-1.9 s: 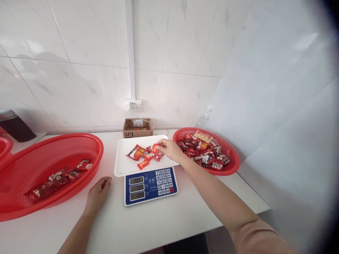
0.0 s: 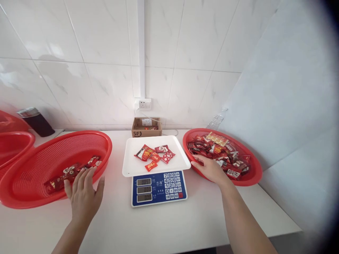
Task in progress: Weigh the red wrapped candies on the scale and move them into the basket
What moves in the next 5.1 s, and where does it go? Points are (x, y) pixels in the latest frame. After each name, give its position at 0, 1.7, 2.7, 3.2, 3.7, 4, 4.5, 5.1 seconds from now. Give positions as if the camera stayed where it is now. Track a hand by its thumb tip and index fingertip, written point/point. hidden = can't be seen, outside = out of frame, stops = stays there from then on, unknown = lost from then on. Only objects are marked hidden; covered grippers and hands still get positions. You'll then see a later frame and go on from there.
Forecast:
red plastic basket: (56, 168) (63, 138) (40, 145) (1, 157) stops
red plastic basket: (14, 148) (14, 148) hidden hidden (59, 170) (54, 175) stops
red and yellow candy packet: (144, 153) (144, 153) (144, 153) (144, 153) (144, 153) (144, 153) (143, 154) (89, 149)
orange-red wrapped candy: (151, 166) (151, 166) (151, 166) (151, 166) (151, 166) (149, 163) (146, 159) (94, 156)
small red and gold candy: (155, 157) (155, 157) (155, 157) (155, 157) (155, 157) (155, 157) (149, 153) (95, 145)
left hand: (102, 179)/(98, 168) (58, 157)/(60, 149) unknown

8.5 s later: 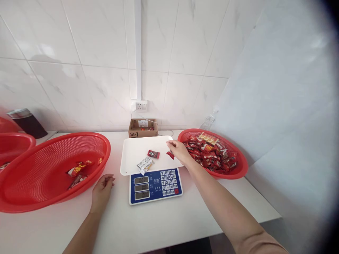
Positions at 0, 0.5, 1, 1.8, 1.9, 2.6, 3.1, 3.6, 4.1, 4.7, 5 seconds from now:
red candy with white label: (171, 154) (170, 155) (165, 158) stops
dark red candy with white emblem: hidden hidden hidden hidden (197, 159) (183, 155) (167, 159) (157, 162) (153, 161) stops
right hand: (167, 144)/(165, 144) (168, 151)/(167, 145) (145, 178)/(142, 167) (201, 160)/(198, 157) (199, 162)/(195, 160) (186, 156)/(187, 145) (171, 162)/(172, 159) (155, 169)/(152, 164) (159, 165)/(158, 160) (199, 163)/(196, 161) (203, 170)/(197, 167)

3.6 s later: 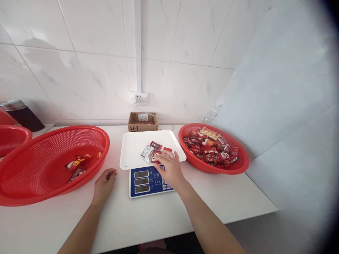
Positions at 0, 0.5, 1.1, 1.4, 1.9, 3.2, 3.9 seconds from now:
red and black wrapped candy: hidden hidden hidden hidden (205, 158) (173, 144) (163, 151)
right hand: (155, 163)/(152, 158) (159, 159)/(158, 154) (200, 158)/(197, 155) (204, 165)/(198, 161) (206, 166)/(203, 166) (176, 147)/(170, 140) (162, 151)/(157, 147)

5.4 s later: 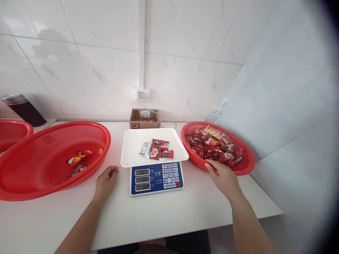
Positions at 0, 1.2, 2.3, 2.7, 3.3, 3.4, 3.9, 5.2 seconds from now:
red and orange wrapped candy: hidden hidden hidden (206, 146) (211, 146) (211, 144) (211, 147) (214, 146)
right hand: (207, 164)/(205, 161) (206, 164)/(205, 160) (204, 151)/(205, 152) (201, 152)/(203, 152) (211, 145)/(212, 141) (211, 146)/(213, 141) (206, 148)/(207, 143) (208, 148)/(210, 143)

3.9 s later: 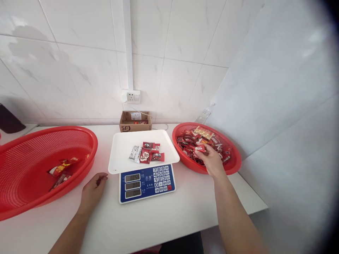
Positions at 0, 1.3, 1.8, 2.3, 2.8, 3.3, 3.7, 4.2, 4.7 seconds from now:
red plastic basket: outside outside outside outside outside (17, 173) (27, 177) (32, 174) (32, 174)
left hand: (106, 178)/(107, 176) (106, 178)/(107, 176) (106, 178)/(107, 176) (104, 179)/(107, 176) (88, 178)/(86, 170) (71, 182)/(63, 173) (93, 186)/(85, 171) (119, 172)/(118, 158) (142, 157)/(143, 148)

